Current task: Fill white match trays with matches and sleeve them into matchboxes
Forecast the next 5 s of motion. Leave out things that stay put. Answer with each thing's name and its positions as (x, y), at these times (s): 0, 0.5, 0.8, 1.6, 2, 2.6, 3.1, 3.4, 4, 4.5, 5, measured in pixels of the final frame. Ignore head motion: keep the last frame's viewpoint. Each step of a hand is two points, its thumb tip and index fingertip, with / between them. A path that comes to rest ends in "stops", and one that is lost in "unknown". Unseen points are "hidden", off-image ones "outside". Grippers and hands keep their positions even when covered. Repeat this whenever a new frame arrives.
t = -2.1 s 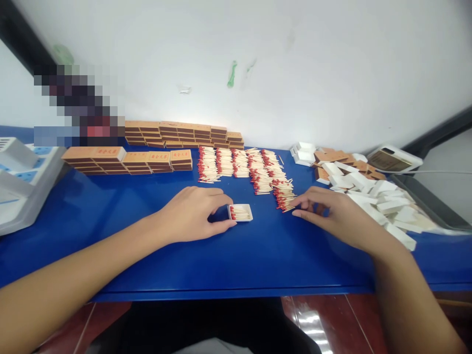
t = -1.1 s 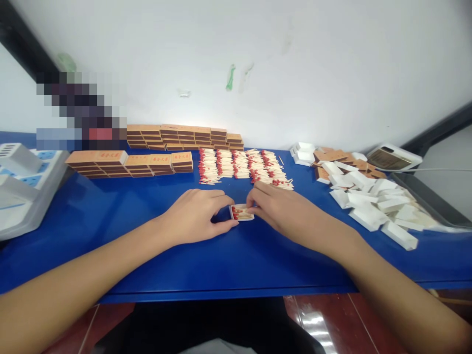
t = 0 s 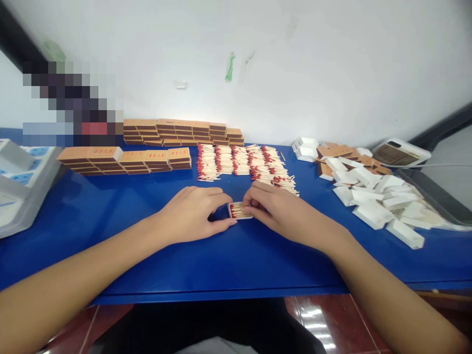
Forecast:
white match tray: (240, 210) (246, 214) (250, 218) (243, 210) (241, 212) stops
red-tipped match: hidden hidden (287, 205) (260, 203) (240, 209) hidden hidden hidden hidden hidden hidden
right hand: (247, 207)/(248, 211) (299, 198)/(297, 199) (293, 203)/(293, 203) (266, 203)/(269, 206) (245, 211)/(245, 212) (245, 212)/(246, 214) (253, 209)/(256, 215) (248, 209)/(248, 212) (248, 207)/(245, 211) (245, 213)/(241, 215) (248, 208)/(247, 210)

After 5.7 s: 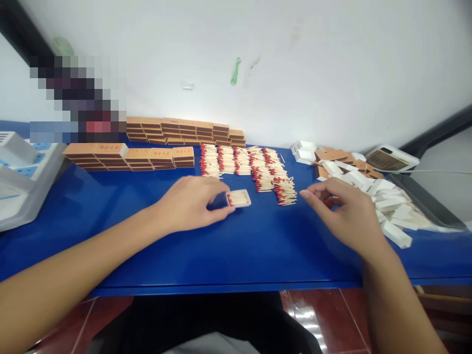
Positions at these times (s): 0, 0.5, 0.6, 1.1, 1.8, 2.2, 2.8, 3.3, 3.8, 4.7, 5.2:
white match tray: (238, 199) (240, 206) stops
red-tipped match: hidden (285, 207) (285, 207) (243, 203) hidden hidden hidden hidden hidden hidden hidden
red-tipped match: hidden hidden hidden hidden hidden hidden hidden (285, 202) (282, 205) (240, 201) (239, 202)
left hand: (231, 208)/(226, 199) (232, 213)/(228, 206) stops
right hand: (303, 193)/(305, 197) (291, 206)/(292, 209) (291, 206)/(293, 210) (252, 206)/(253, 207) (253, 207)/(257, 212) (251, 208)/(249, 212) (298, 201)/(293, 200) (290, 200)/(291, 204) (287, 202)/(289, 208) (243, 201)/(243, 204) (242, 200)/(243, 203)

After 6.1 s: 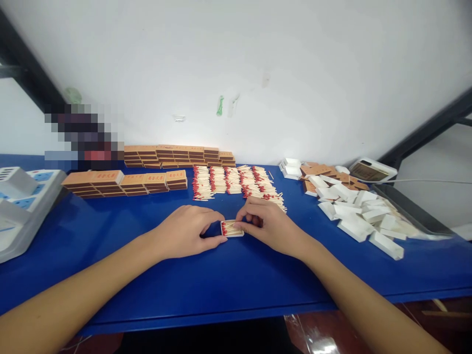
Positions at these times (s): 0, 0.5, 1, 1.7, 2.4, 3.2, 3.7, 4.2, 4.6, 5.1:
red-tipped match: hidden hidden hidden hidden hidden hidden hidden (254, 212) (253, 210) (240, 213)
left hand: (225, 238)/(225, 228) (224, 232)/(224, 219) (223, 231)/(224, 217) (222, 230)/(222, 218) stops
right hand: (236, 223)/(237, 226) (273, 185)/(276, 190) (262, 203)/(261, 206) (256, 207)/(260, 211) (260, 206)/(261, 210) (260, 208)/(263, 213) (258, 205)/(259, 210) (255, 211)/(258, 212) (255, 210)/(258, 212) (244, 212)/(246, 215)

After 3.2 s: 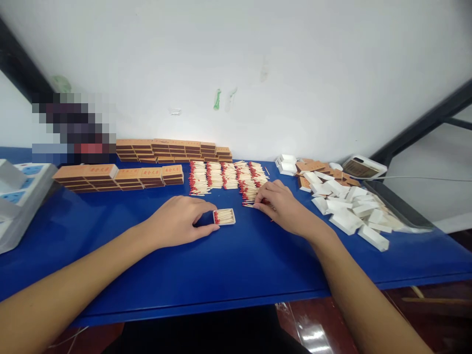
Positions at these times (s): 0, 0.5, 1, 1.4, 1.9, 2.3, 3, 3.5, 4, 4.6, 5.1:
red-tipped match: hidden hidden (249, 206) (248, 204) (236, 207) (228, 214) hidden hidden hidden hidden hidden
left hand: (217, 225)/(216, 214) (217, 224)/(216, 214) (217, 224)/(216, 214) (217, 225)/(216, 215) (219, 225)/(218, 215) (221, 226)/(216, 219) (220, 227)/(219, 217) (220, 227)/(216, 220) (220, 226)/(217, 221) (220, 226)/(217, 220) (221, 227)/(214, 223)
right hand: (254, 203)/(258, 208) (253, 200)/(253, 205) (250, 206)/(253, 207) (250, 204)/(253, 207) (239, 206)/(241, 209) (231, 214)/(232, 219) (233, 214)/(234, 218) (229, 214)/(231, 218) (234, 216)/(230, 218) stops

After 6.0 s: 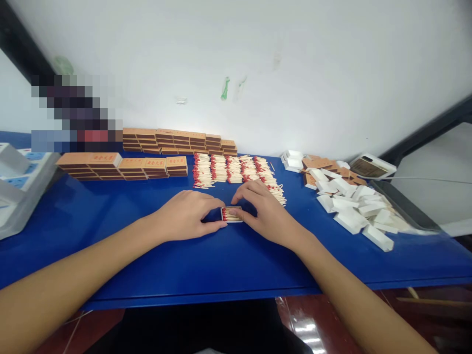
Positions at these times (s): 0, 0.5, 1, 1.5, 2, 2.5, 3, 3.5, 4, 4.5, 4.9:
white match tray: (232, 214) (232, 215) (232, 213) (225, 203) stops
left hand: (223, 221)/(222, 215) (224, 221)/(223, 215) (223, 221)/(220, 216) (218, 211)/(219, 201) stops
right hand: (233, 208)/(235, 207) (231, 210)/(234, 207) (233, 207)/(234, 207) (257, 150)/(258, 157) (228, 144)/(232, 144) (298, 145)/(302, 141) (262, 146)/(265, 152) (226, 144)/(233, 146) (220, 145)/(230, 143) stops

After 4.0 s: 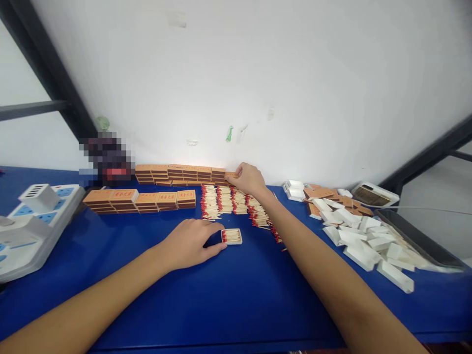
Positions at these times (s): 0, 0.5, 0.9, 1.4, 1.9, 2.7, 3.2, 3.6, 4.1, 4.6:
white match tray: (232, 236) (231, 236) (232, 237) (231, 237) (232, 237) (232, 237) (231, 237) (231, 237) (231, 237) (242, 228)
orange matchbox sleeve: (232, 176) (233, 175) (235, 176) (236, 176) hidden hidden (231, 175) (223, 216) (219, 217) (217, 222)
left hand: (224, 243)/(224, 232) (224, 244)/(224, 232) (224, 244)/(224, 232) (224, 244)/(224, 232) (224, 244)/(224, 231) (225, 245)/(224, 232) (223, 223)/(215, 191) (220, 226)/(217, 218) (218, 225)/(212, 213) (214, 230)/(215, 215)
right hand: (227, 178)/(236, 176) (228, 177)/(239, 177) (229, 178)/(238, 176) (230, 178)/(241, 171) (230, 172)/(233, 168) (226, 176)/(224, 174) (239, 176)/(237, 174) (236, 222)/(232, 223) (231, 251)/(234, 223) (250, 238)/(245, 227)

